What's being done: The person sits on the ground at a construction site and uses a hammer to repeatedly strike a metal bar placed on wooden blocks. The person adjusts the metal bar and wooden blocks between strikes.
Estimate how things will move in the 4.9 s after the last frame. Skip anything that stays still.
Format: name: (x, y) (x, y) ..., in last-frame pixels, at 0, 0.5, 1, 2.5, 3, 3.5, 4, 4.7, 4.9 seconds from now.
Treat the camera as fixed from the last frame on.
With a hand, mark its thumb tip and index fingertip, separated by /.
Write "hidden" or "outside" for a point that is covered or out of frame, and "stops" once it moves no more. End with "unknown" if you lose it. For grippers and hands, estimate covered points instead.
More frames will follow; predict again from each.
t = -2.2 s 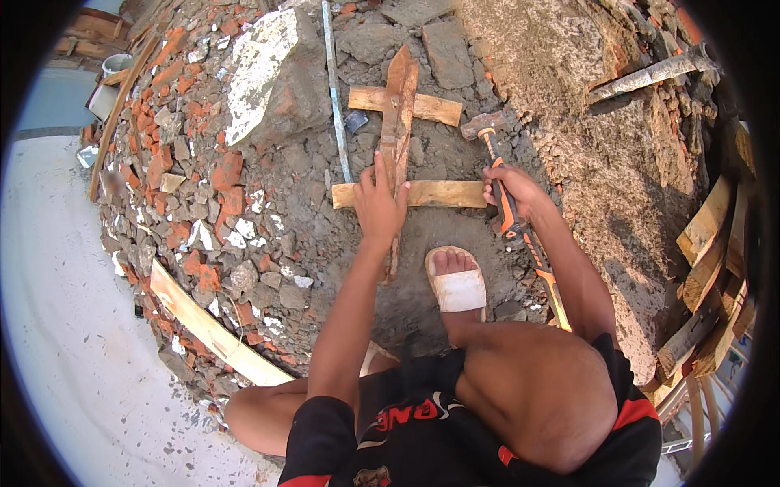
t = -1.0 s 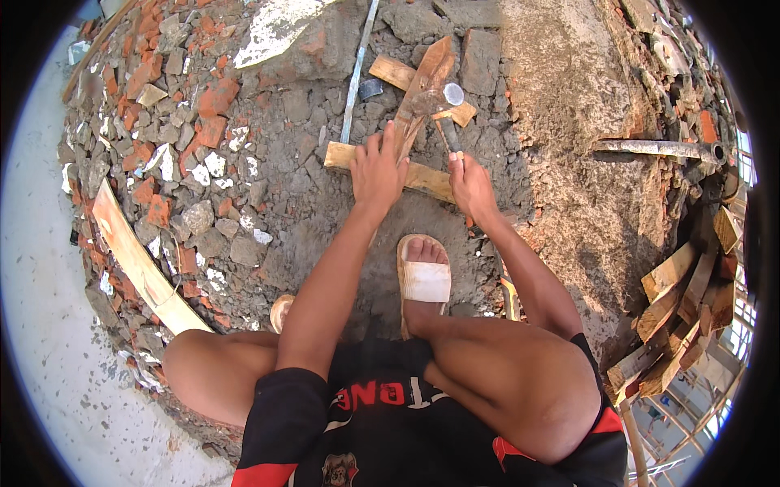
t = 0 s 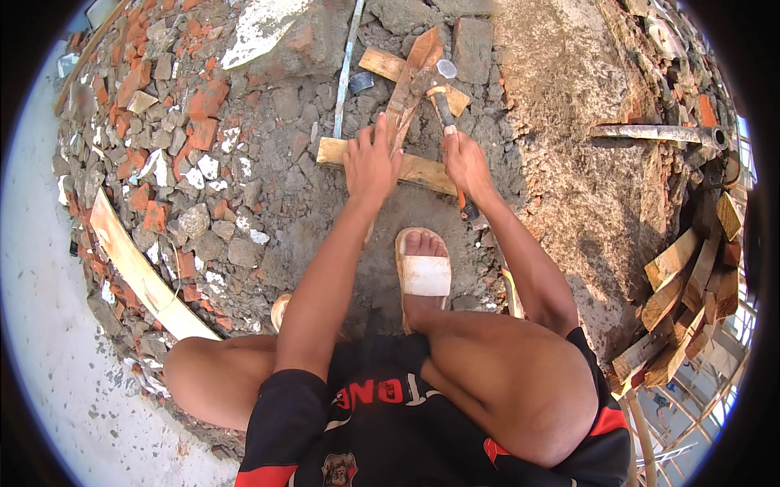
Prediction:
sledge hammer with orange and black handle: (447, 125) (445, 128) (486, 156) stops
pointed brown wooden stake: (397, 122) (395, 122) (387, 138) (446, 41) (679, 106) (742, 200) stops
left hand: (396, 152)/(379, 115) (395, 154)/(377, 116) (368, 137)/(364, 133) (438, 184)/(410, 127) (457, 204)/(431, 91) (431, 185)/(431, 141) (375, 145)/(372, 131) stops
right hand: (450, 131)/(448, 147) (448, 131)/(443, 154) (478, 161)/(487, 156) (376, 248)/(396, 188) (538, 203)/(542, 123) (600, 129)/(592, 101) (444, 193)/(449, 173) outside outside

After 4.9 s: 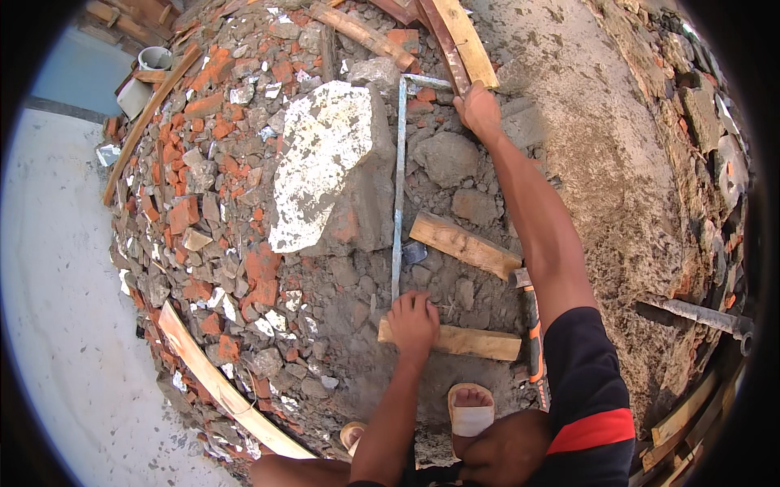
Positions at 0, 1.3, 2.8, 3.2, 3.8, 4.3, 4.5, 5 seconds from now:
sledge hammer with orange and black handle: (534, 326) (534, 326) (535, 325) (533, 322) (565, 238) (569, 200) (532, 216) (545, 187)
long reddish wooden plank: (442, 37) (471, 392) (458, 375) (461, 357) (443, 354) (411, 369) (404, 375) (376, 391)
left hand: (428, 303)/(426, 293) (426, 346)/(429, 329) (439, 287)/(410, 268) (443, 288)/(417, 272) (446, 281)/(420, 265) (452, 278)/(424, 262) (456, 279)/(426, 262) (457, 278)/(431, 263)
right hand: (451, 101)/(473, 94) (444, 408)/(457, 397) (529, 317)/(518, 316) (525, 326)/(520, 332) (552, 268)/(558, 242) (567, 220)/(575, 220) (529, 236)/(546, 230) (543, 213)/(560, 205)

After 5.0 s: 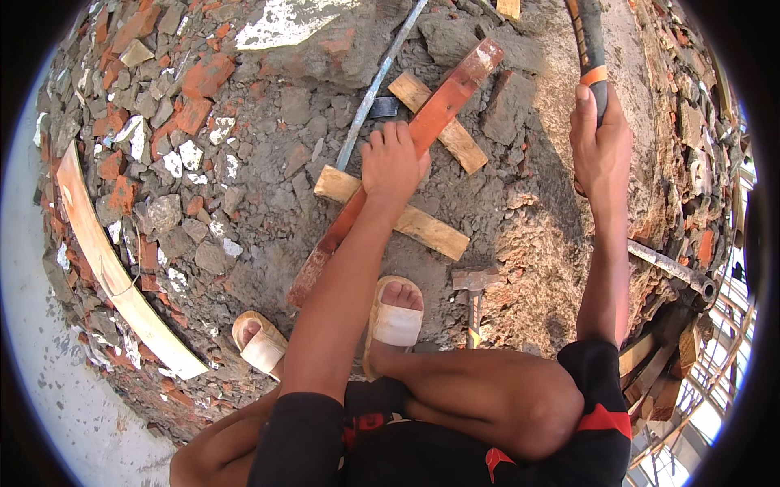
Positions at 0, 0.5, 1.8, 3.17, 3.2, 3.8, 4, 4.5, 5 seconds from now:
sledge hammer with orange and black handle: (592, 61) (596, 94) (557, 90) (568, 129) (582, 116) (578, 112) (602, 74) (537, 120) (457, 140)
left hand: (420, 154)/(400, 128) (426, 158)/(405, 136) (432, 155)/(413, 139) (427, 158)/(408, 142) (425, 158)/(406, 142) (430, 153)/(411, 138) (432, 155)/(411, 140) (435, 157)/(415, 129) (434, 159)/(406, 142)
right hand: (579, 84)/(579, 97) (585, 117)/(573, 129) (554, 108)/(553, 130) (569, 137)/(560, 159) (584, 132)/(570, 153) (583, 123)/(585, 145) (591, 96)/(594, 106) (536, 139)/(524, 144) (452, 152)/(473, 145)

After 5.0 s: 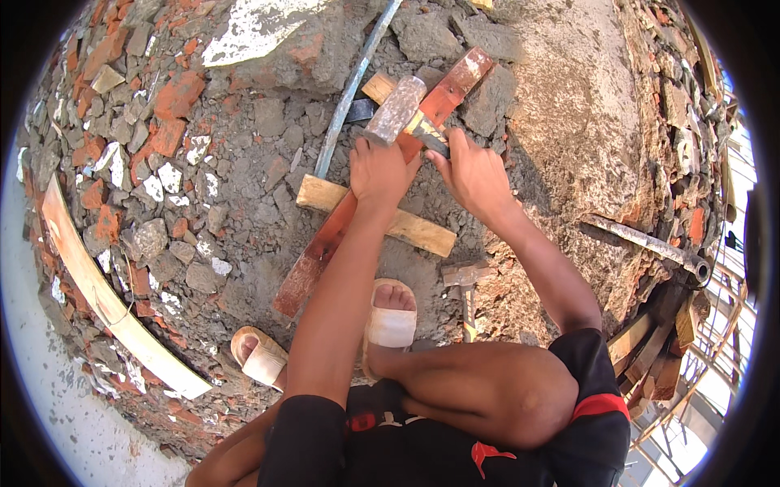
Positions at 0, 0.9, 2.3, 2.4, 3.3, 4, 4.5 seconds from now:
sledge hammer with orange and black handle: (436, 140) (449, 147) (477, 124) (464, 125) (501, 102) (499, 113) (502, 119)
long reddish wooden plank: (380, 173) (382, 157) (391, 154) (388, 153) (391, 161) (390, 158) (396, 162)
right hand: (432, 151)/(453, 142) (441, 154)/(459, 161) (470, 98)/(469, 131) (459, 110)/(457, 134) (490, 85)/(507, 114) (492, 95)/(499, 127) (516, 91)/(514, 112)

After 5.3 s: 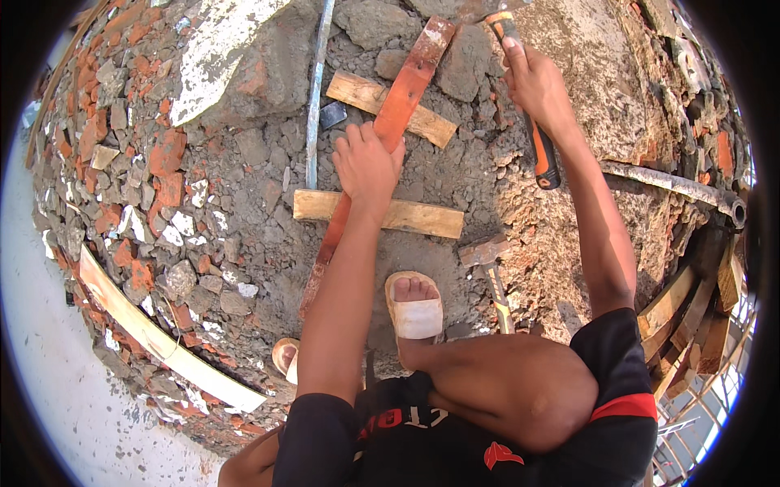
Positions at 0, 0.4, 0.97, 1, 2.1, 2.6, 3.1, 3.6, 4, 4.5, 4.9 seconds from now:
sledge hammer with orange and black handle: (519, 67) (474, 92) (480, 72) (469, 94) (498, 62) (485, 80) (455, 99) (481, 176) (482, 180) (493, 179) (493, 179)
long reddish wooden plank: (375, 155) (388, 153) (381, 158) (384, 157) (377, 154) (376, 148) (379, 146) (374, 138) (327, 130) (280, 175) (335, 145)
left hand: (400, 143)/(371, 129) (404, 143)/(375, 131) (405, 145)/(376, 130) (406, 144)/(377, 129) (397, 144)/(370, 129) (396, 144)/(370, 129) (397, 144)/(370, 130) (394, 143)/(364, 126) (341, 137)/(337, 134) (183, 141)/(206, 135) (256, 195)/(283, 184)
right hand: (510, 37)/(513, 67) (474, 59)/(486, 80) (478, 47)/(486, 67) (467, 69)/(480, 90) (476, 55)/(482, 66) (470, 72)/(475, 86) (445, 90)/(458, 100) (479, 172)/(490, 174) (460, 204)/(466, 201) (503, 188)/(469, 176) (481, 187)/(462, 177)

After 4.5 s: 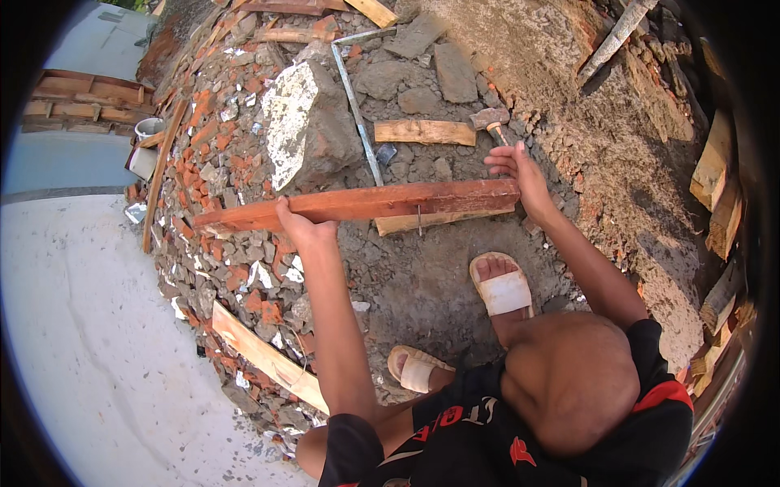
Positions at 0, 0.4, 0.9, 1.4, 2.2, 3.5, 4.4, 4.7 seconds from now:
sledge hammer with orange and black handle: (503, 144) (503, 144) (507, 154) (509, 157) (505, 156) (467, 110) (482, 49) (462, 106)
long reddish wooden plank: (353, 203) (392, 175) (415, 183) (413, 184) (415, 181) (422, 171) stops
left hand: (281, 195)/(297, 192) (347, 228)/(365, 215) (395, 190)/(375, 191) (421, 206)/(395, 195) (428, 173)/(401, 154) (436, 172)/(413, 151) stops
right hand: (513, 147)/(490, 153) (499, 156)/(490, 158) (498, 183)/(506, 169) (509, 191)/(518, 164) (507, 184)/(521, 167) (467, 118)/(476, 121) (466, 69)/(473, 90) (470, 113)/(486, 130)

